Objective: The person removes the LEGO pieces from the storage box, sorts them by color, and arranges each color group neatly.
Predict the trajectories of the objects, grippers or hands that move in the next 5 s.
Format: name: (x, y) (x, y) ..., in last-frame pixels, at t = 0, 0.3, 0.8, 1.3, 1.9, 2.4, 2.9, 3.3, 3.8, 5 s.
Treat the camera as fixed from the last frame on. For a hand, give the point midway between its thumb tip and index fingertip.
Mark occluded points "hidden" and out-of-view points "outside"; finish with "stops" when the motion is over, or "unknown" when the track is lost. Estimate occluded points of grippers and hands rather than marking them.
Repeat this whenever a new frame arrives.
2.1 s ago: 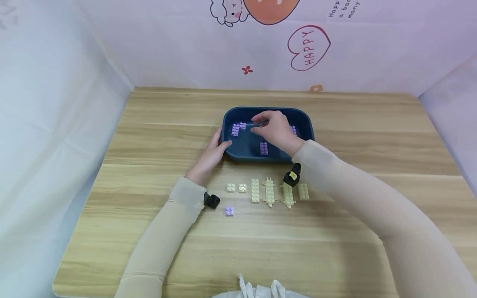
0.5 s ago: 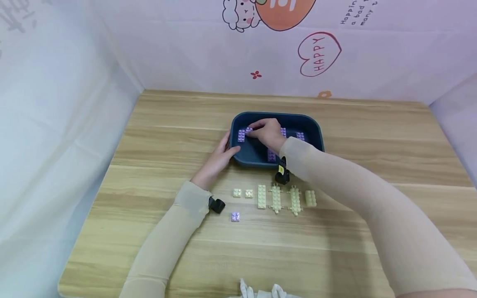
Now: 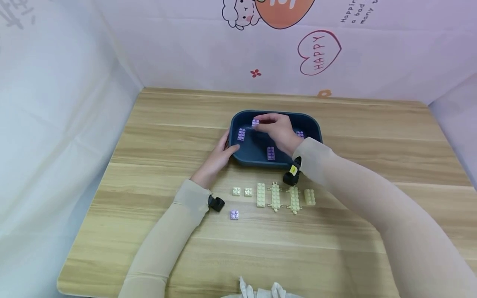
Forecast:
small square purple brick: (255, 123) (262, 122) (268, 139) (261, 194) (249, 217) stops
right hand: (259, 123) (265, 121) (272, 137) (265, 193) (254, 218) (251, 216) (252, 216) (265, 188) (267, 138) (247, 132)

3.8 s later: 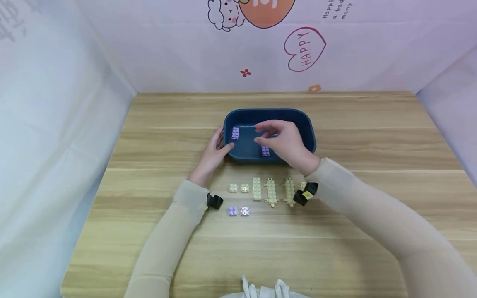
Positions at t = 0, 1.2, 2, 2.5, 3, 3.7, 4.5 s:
purple 2x4 brick: (236, 132) (236, 132) (234, 133) (242, 126) (258, 133) (266, 181) (257, 211)
right hand: (259, 135) (240, 131) (239, 132) (245, 126) (261, 132) (270, 181) (261, 211)

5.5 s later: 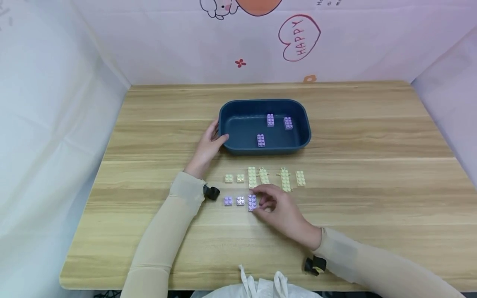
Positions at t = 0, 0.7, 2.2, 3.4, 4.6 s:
purple 2x4 brick: (261, 141) (261, 141) (260, 140) (268, 128) (276, 142)
right hand: (258, 201) (270, 124) (263, 140) (270, 126) (279, 141)

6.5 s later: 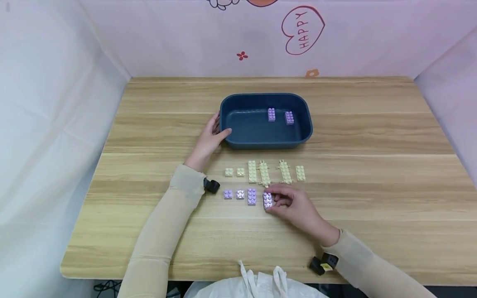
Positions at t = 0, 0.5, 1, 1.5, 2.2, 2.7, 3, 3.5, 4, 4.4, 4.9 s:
purple 2x4 brick: (271, 114) (271, 114) (271, 114) (271, 114) (271, 116) (271, 117) (270, 118) (271, 110) (275, 120) (279, 132) (284, 161)
right hand: (270, 202) (270, 201) (281, 174) (280, 126) (276, 114) (273, 116) (273, 118) (273, 111) (277, 119) (281, 130) (287, 162)

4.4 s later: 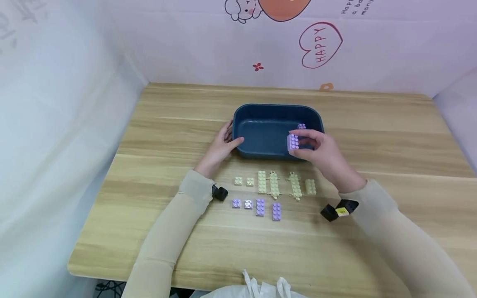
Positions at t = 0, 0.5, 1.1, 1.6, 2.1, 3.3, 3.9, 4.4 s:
purple 2x4 brick: (293, 143) (297, 173) (295, 200) (292, 209) stops
right hand: (295, 141) (299, 173) (298, 202) (295, 211) (295, 211) (303, 176) (303, 136) (302, 130)

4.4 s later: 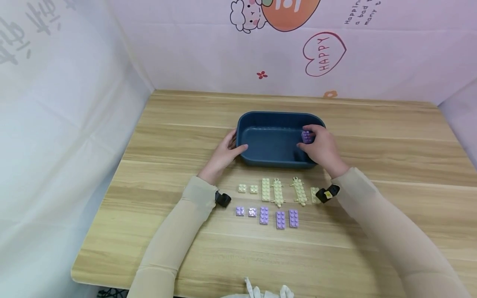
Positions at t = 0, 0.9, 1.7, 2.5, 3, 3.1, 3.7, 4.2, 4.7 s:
purple 2x4 brick: (307, 137) (299, 135) (299, 137) (296, 134) (304, 151) (307, 157) (309, 200) (307, 217) (306, 218)
right hand: (306, 137) (302, 134) (300, 138) (297, 132) (306, 149) (308, 156) (311, 200) (308, 217) (307, 218)

